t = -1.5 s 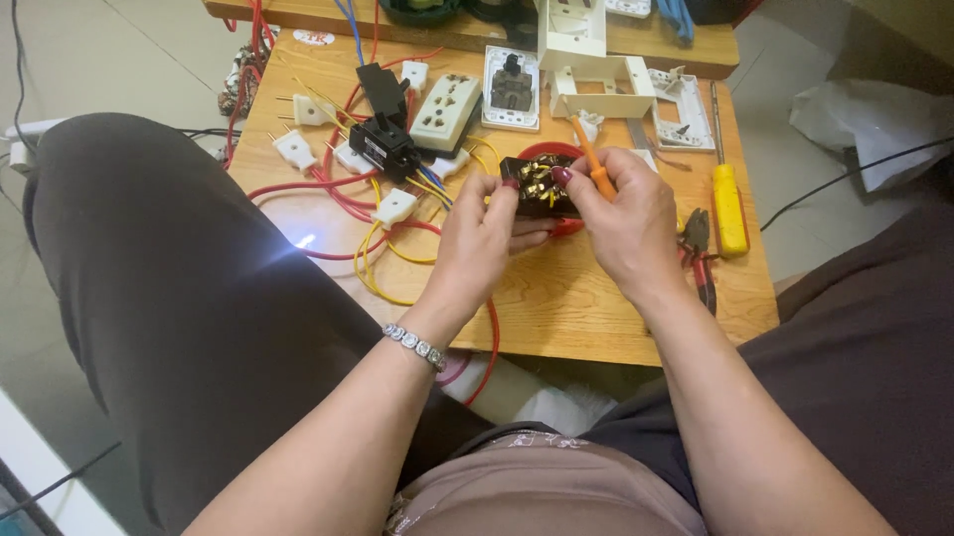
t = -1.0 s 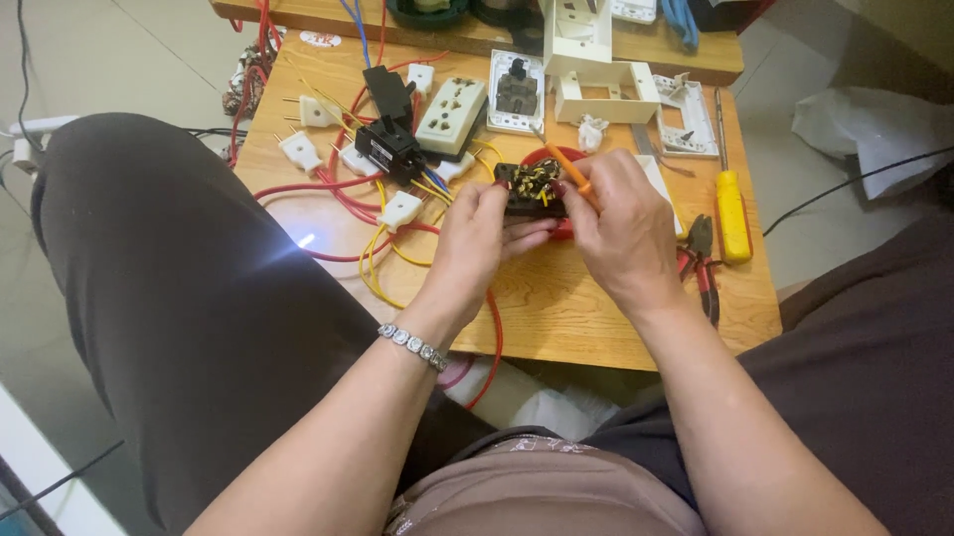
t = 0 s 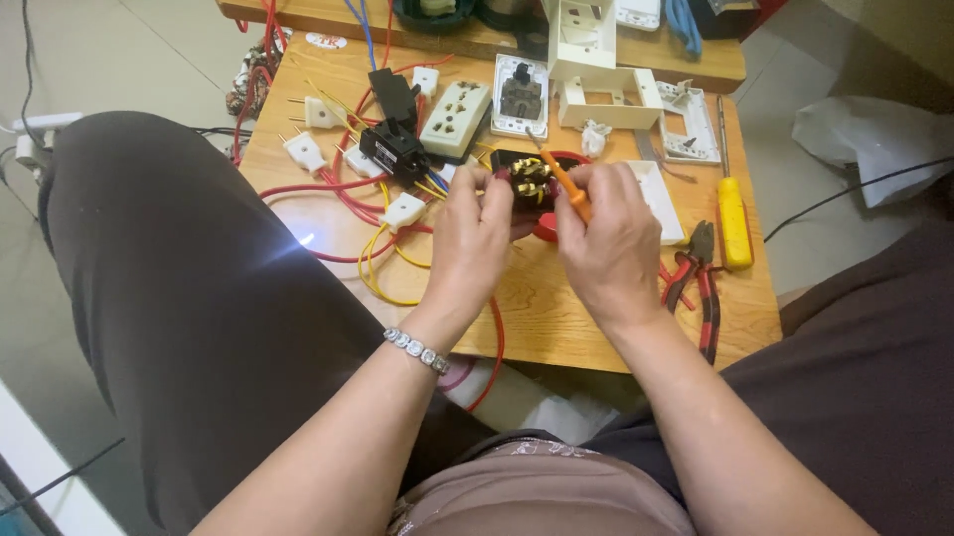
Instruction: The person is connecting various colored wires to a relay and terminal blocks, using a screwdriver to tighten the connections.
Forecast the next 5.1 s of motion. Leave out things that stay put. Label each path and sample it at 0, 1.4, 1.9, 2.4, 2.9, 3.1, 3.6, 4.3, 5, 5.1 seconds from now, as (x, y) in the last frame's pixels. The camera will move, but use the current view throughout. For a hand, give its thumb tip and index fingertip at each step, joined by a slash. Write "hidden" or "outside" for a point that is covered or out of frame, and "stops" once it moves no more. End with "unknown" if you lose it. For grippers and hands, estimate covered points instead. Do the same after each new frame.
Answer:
black socket block with brass terminals: (528, 180) (533, 178) (524, 181) (534, 162) (523, 163) stops
small orange screwdriver: (563, 179) (653, 160) (592, 172) (598, 179) (590, 181) (586, 181) (587, 183) (583, 185) stops
left hand: (498, 177)/(502, 187) (473, 170)/(487, 172) (458, 168)/(475, 174) (502, 181)/(497, 150) (494, 174)/(487, 156) (488, 174)/(480, 158) (490, 181)/(489, 159) (473, 176)/(484, 161) (467, 170)/(477, 164) (465, 171)/(475, 167)
right hand: (571, 189)/(566, 184) (621, 160)/(621, 162) (563, 199)/(559, 155) (547, 211)/(571, 150) (530, 214)/(563, 153) (530, 215)/(562, 152) (528, 213)/(563, 153) (526, 214)/(560, 158) stops

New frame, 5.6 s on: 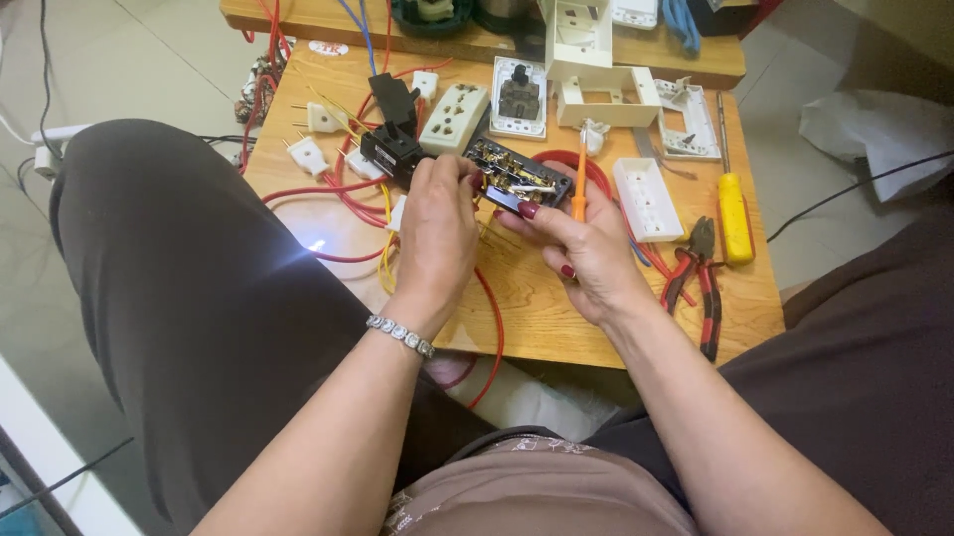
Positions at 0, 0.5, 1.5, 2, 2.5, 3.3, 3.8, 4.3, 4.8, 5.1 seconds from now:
small orange screwdriver: (580, 182) (575, 187) (566, 195) (573, 189) (573, 189) (583, 180) (586, 181) (571, 190) (576, 188) (561, 194)
left hand: (465, 178)/(474, 175) (468, 190)/(477, 192) (463, 191)/(462, 189) (473, 179)/(469, 179) (466, 173)/(468, 173) (487, 186)/(482, 176) (476, 181)/(480, 175) (460, 187)/(466, 186) (471, 189)/(479, 190) (458, 181)/(461, 190)
right hand: (528, 212)/(546, 172) (523, 218)/(544, 170) (511, 223)/(538, 173) (516, 215)/(543, 166) (516, 215)/(542, 164) (532, 210)/(548, 179) (535, 211)/(549, 176) (519, 218)/(543, 172) (523, 217)/(547, 170) (508, 226)/(535, 176)

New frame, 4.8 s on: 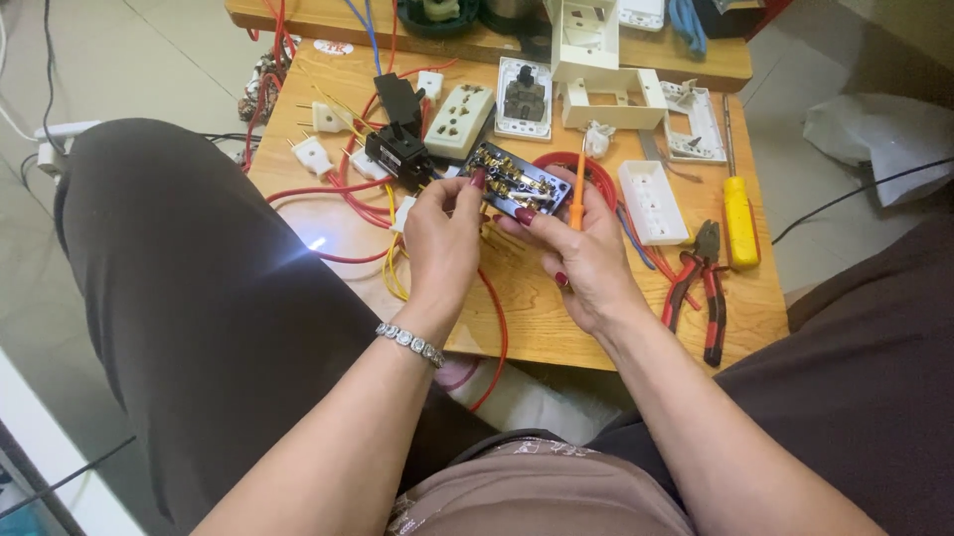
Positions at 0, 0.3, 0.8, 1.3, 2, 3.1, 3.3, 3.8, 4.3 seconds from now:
black socket block with brass terminals: (516, 183) (502, 182) (508, 176) (509, 176) (475, 162) (480, 162) stops
small orange screwdriver: (578, 189) (563, 194) (575, 194) (575, 195) (511, 203) (513, 207) stops
left hand: (473, 189)/(480, 190) (459, 180)/(463, 189) (460, 181)/(447, 193) (482, 175)/(482, 179) (464, 178)/(455, 165) (469, 182)/(465, 166) stops
right hand: (524, 217)/(549, 170) (509, 226)/(537, 176) (517, 219)/(549, 173) (519, 227)/(547, 173) (537, 235)/(515, 197) (543, 230)/(524, 210) (547, 224)/(527, 209) (546, 240)/(531, 219) (536, 244)/(525, 222)

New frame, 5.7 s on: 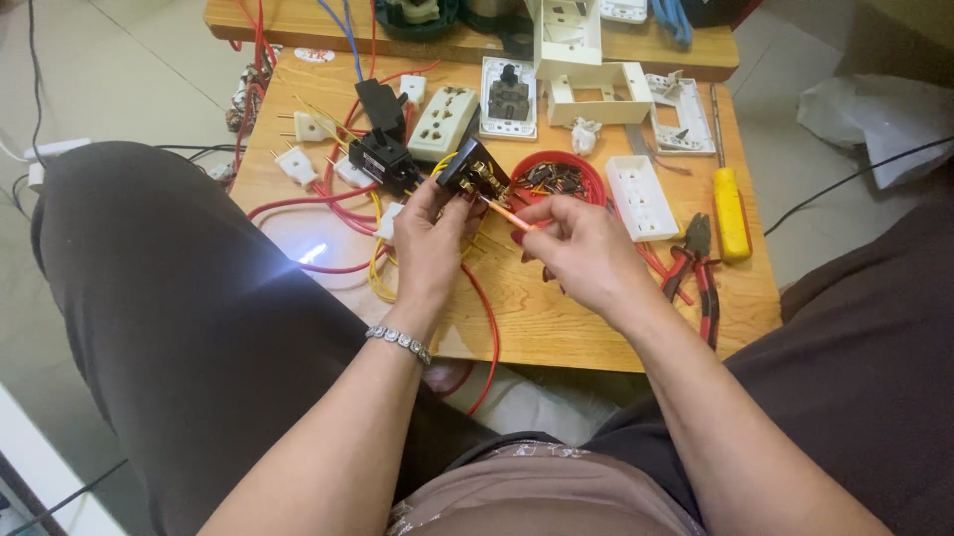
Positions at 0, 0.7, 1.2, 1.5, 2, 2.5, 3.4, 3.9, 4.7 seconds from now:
small orange screwdriver: (513, 219) (507, 215) (502, 215) (522, 235) (524, 242) (508, 220) (517, 238) (496, 218) (500, 223)
right hand: (535, 244)/(524, 224) (536, 233)/(520, 233) (522, 234)/(506, 231) (526, 230)/(510, 239) (532, 235)/(506, 246) (527, 244)/(508, 225) (526, 236)/(514, 236) (508, 243)/(503, 228) (518, 241)/(508, 227)

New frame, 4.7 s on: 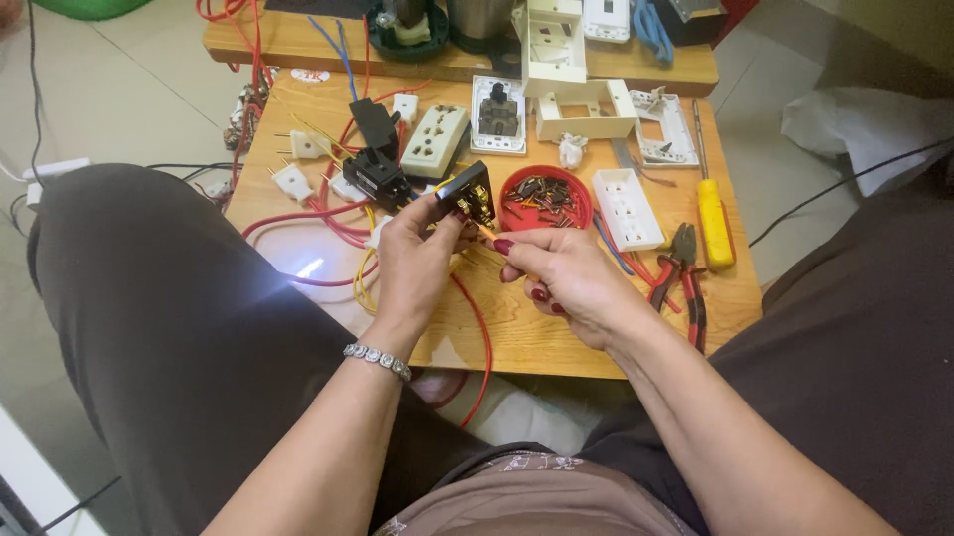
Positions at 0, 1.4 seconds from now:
black socket block with brass terminals: (467, 194) (522, 183)
left hand: (458, 220)/(459, 196) (517, 224)/(465, 175)
right hand: (507, 253)/(498, 239) (561, 177)/(555, 181)

